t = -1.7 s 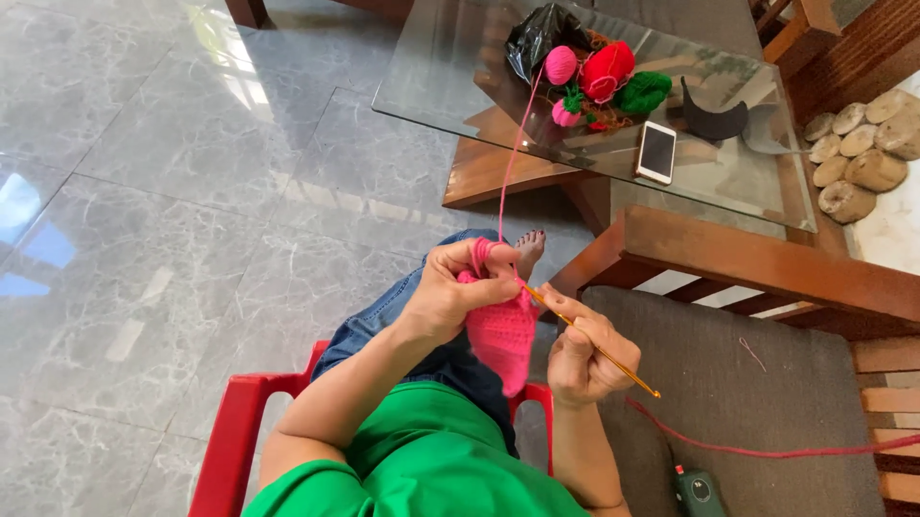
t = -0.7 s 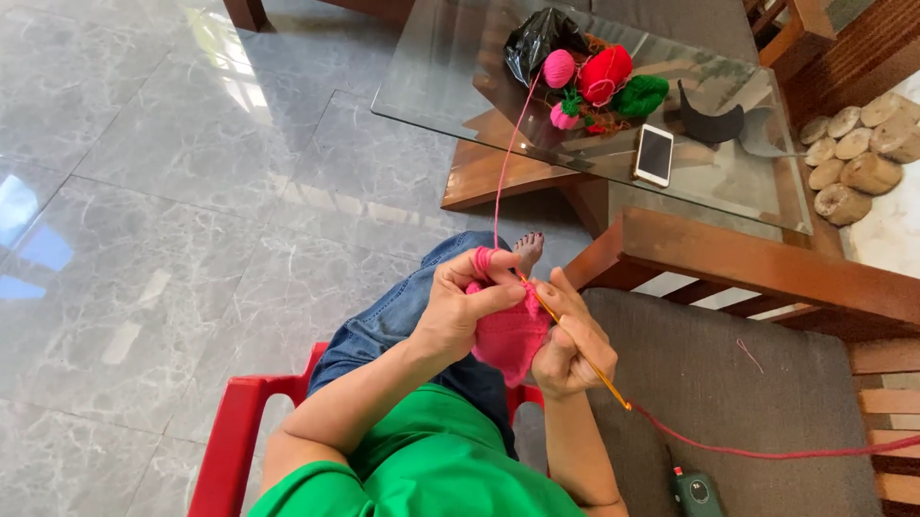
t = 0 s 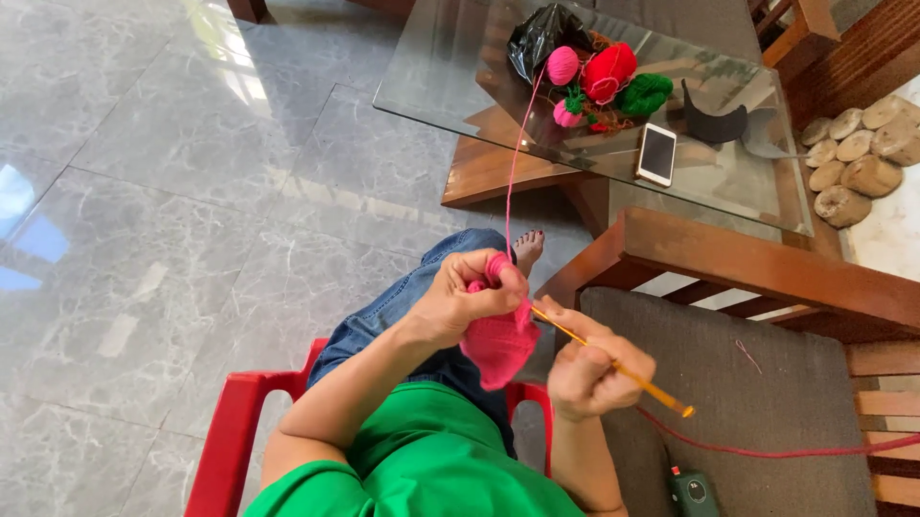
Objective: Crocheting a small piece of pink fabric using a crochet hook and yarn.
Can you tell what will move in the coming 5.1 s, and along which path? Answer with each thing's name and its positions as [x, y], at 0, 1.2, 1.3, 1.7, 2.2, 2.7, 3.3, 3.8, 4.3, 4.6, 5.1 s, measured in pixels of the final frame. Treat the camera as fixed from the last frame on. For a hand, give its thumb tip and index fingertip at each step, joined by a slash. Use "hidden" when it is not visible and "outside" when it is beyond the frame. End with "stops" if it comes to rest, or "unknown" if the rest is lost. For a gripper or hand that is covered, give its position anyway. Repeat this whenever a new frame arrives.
orange crochet hook: [604, 356] [589, 282] [578, 281] [571, 279] [558, 281] [572, 274] [572, 276] [576, 286] [579, 318] [572, 283] [582, 284]
pink crocheted fabric piece: [499, 337] [498, 331] [512, 324] [521, 303] [519, 330] [505, 330] [528, 336] [522, 319] [516, 316] [510, 310] [493, 313]
left hand: [527, 305]/[519, 291] [533, 316]/[529, 241] [537, 304]/[507, 214] [537, 307]/[500, 209] [493, 269]/[465, 283] [531, 300]/[462, 194] [497, 264]/[474, 187] [519, 359]/[482, 203] [536, 308]/[501, 213] [526, 322]/[513, 226] [505, 311]/[522, 235]
right hand: [605, 366]/[587, 343] [586, 279]/[580, 279] [576, 275]/[570, 279] [579, 269]/[568, 276] [567, 271]/[561, 279] [572, 269]/[565, 276] [571, 267]/[570, 278] [569, 275]/[570, 284] [569, 291]/[556, 303] [577, 278]/[565, 281] [582, 279]/[572, 280]

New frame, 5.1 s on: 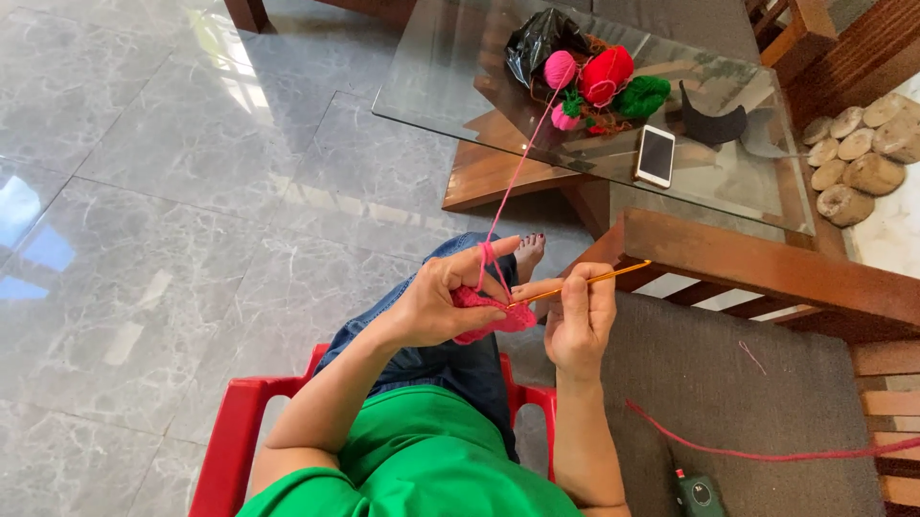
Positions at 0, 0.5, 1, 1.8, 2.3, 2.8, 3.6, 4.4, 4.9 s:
orange crochet hook: [579, 284] [583, 295] [534, 327] [569, 340] [571, 286] [557, 298] [531, 304] [584, 308] [560, 300]
pink crocheted fabric piece: [492, 314] [487, 317] [481, 316] [472, 331] [495, 312] [494, 311] [492, 311] [479, 344] [501, 338]
left hand: [504, 313]/[518, 237] [500, 309]/[518, 259] [513, 293]/[498, 222] [500, 303]/[507, 240] [507, 303]/[514, 266] [514, 294]/[507, 239] [519, 293]/[502, 225] [500, 318]/[497, 304] [513, 311]/[502, 222]
right hand: [580, 280]/[570, 281] [569, 294]/[566, 295] [515, 309]/[523, 300] [549, 327]/[545, 339] [577, 280]/[572, 279] [548, 285]/[543, 293] [523, 296]/[524, 302] [579, 301]/[583, 306] [554, 292]/[561, 295]

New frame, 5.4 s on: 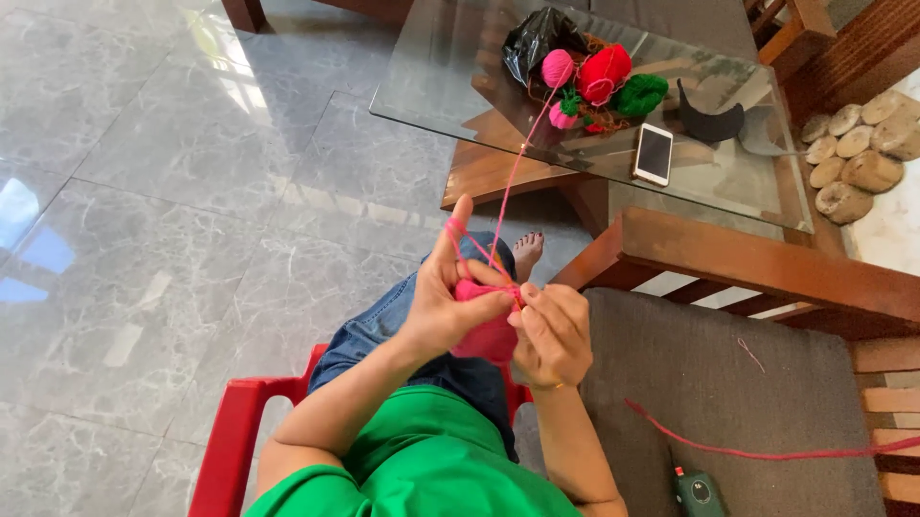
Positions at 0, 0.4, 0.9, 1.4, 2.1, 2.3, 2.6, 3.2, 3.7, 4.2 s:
orange crochet hook: [529, 309] [560, 315] [591, 330] [586, 326] [574, 302] [573, 288] [561, 288] [578, 276] [587, 291] [583, 310]
pink crocheted fabric piece: [489, 325] [491, 339] [482, 338] [460, 370] [468, 355] [490, 330] [504, 316] [492, 342] [484, 354] [467, 372]
left hand: [512, 303]/[464, 205] [505, 322]/[478, 213] [502, 314]/[490, 213] [482, 353]/[533, 296] [502, 344]/[528, 276] [515, 316]/[518, 252] [520, 293]/[501, 230] [523, 317]/[517, 239] [517, 327]/[528, 252] [504, 353]/[545, 294]
right hand: [511, 311]/[517, 310] [553, 312]/[554, 311] [585, 327]/[582, 325] [594, 328]/[587, 320] [576, 301]/[574, 299] [580, 281]/[577, 279] [573, 284]/[568, 279] [565, 275]/[561, 279] [574, 295]/[570, 291] [563, 318]/[560, 312]

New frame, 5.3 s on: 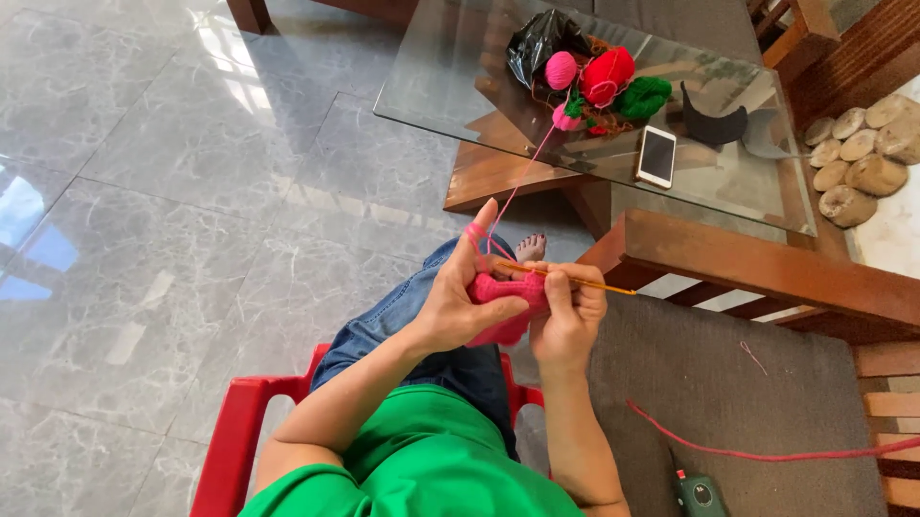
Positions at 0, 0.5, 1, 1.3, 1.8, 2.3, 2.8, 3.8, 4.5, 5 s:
orange crochet hook: [566, 279] [544, 314] [575, 285] [582, 290] [565, 339] [542, 325] [581, 333] [529, 321] [581, 333] [579, 301]
pink crocheted fabric piece: [506, 304] [493, 319] [492, 316] [488, 320] [488, 311] [479, 329] [470, 332] [485, 318] [479, 329] [481, 358]
left hand: [526, 307]/[491, 204] [522, 297]/[498, 219] [506, 324]/[513, 240] [504, 318]/[515, 241] [507, 292]/[500, 233] [507, 303]/[498, 226] [498, 313]/[507, 237] [514, 292]/[505, 231] [503, 304]/[514, 254] [501, 335]/[506, 308]
right hand: [552, 272]/[554, 272] [526, 287]/[527, 293] [567, 283]/[562, 284] [566, 288]/[564, 291] [530, 316]/[515, 292] [519, 311]/[522, 304] [556, 320]/[537, 319] [514, 299]/[516, 301] [555, 319]/[550, 323] [572, 299]/[571, 301]

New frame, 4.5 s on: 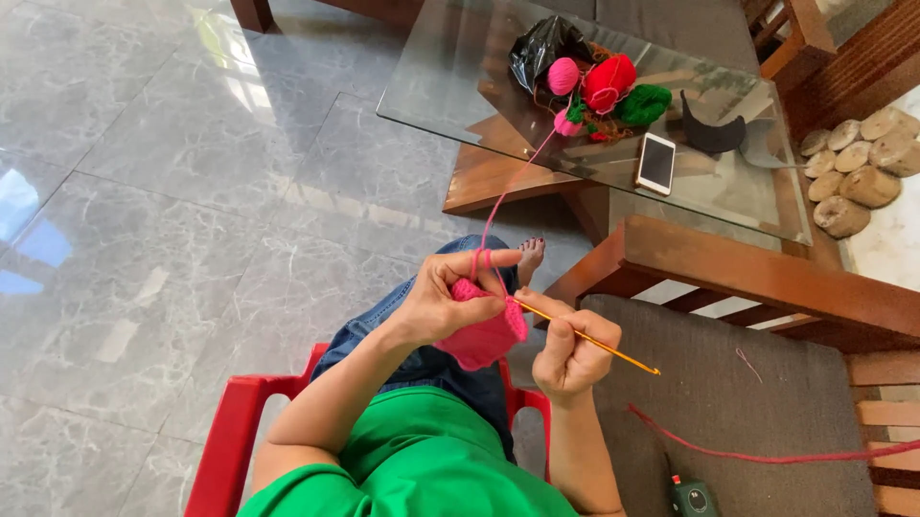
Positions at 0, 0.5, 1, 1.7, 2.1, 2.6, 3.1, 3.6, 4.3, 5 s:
orange crochet hook: [584, 336] [581, 305] [561, 303] [559, 290] [555, 291] [557, 301] [555, 310] [547, 308] [566, 315] [590, 314]
pink crocheted fabric piece: [482, 330] [483, 359] [513, 333] [507, 312] [503, 316] [507, 323] [492, 334] [486, 334] [492, 338] [468, 365]
left hand: [506, 306]/[517, 257] [503, 337]/[508, 311] [517, 308]/[509, 266] [471, 251]/[457, 195] [439, 253]/[460, 290] [520, 298]/[464, 203] [509, 308]/[463, 200] [509, 312]/[466, 204] [511, 316]/[485, 215] [500, 340]/[530, 275]
right hand: [558, 322]/[552, 326] [574, 303]/[573, 304] [544, 291]/[546, 294] [558, 288]/[552, 289] [554, 290]/[547, 292] [539, 295]/[541, 295] [532, 301]/[538, 294] [523, 299]/[525, 303] [550, 308]/[544, 305] [581, 316]/[570, 318]

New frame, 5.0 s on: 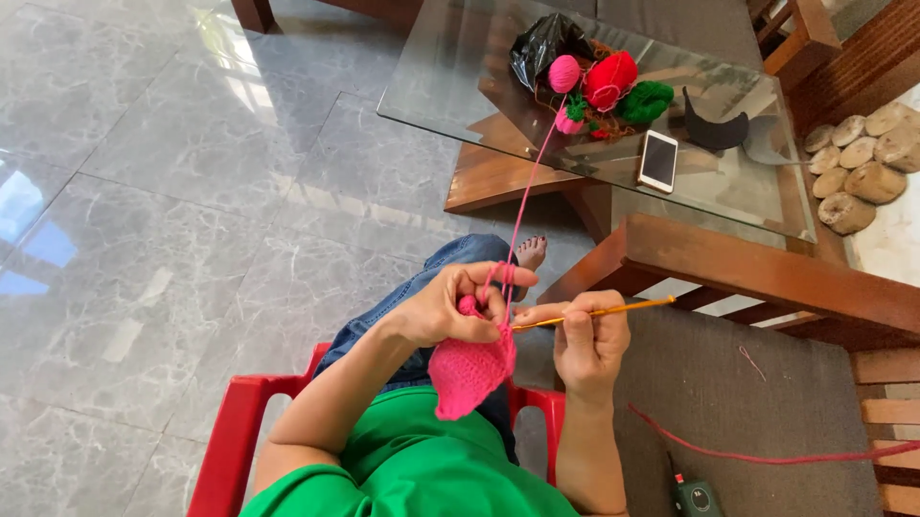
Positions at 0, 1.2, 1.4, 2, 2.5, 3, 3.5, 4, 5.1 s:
orange crochet hook: [592, 313] [567, 300] [568, 304] [579, 292] [585, 296] [548, 337] [556, 320] [588, 316] [573, 318]
pink crocheted fabric piece: [470, 365] [498, 316] [506, 318] [501, 311] [493, 322] [486, 301] [489, 332] [482, 339] [497, 327]
left hand: [502, 339]/[531, 274] [534, 310]/[501, 217] [524, 303]/[498, 215] [518, 322]/[520, 245] [509, 324]/[523, 251] [504, 290]/[497, 233] [512, 304]/[499, 227] [507, 305]/[515, 243] [514, 297]/[506, 227]
right hand: [583, 315]/[572, 317] [550, 285]/[547, 295] [547, 282]/[552, 291] [580, 286]/[569, 288] [579, 294]/[571, 299] [519, 316]/[523, 298] [533, 308]/[535, 299] [582, 304]/[572, 307] [559, 307]/[557, 303]

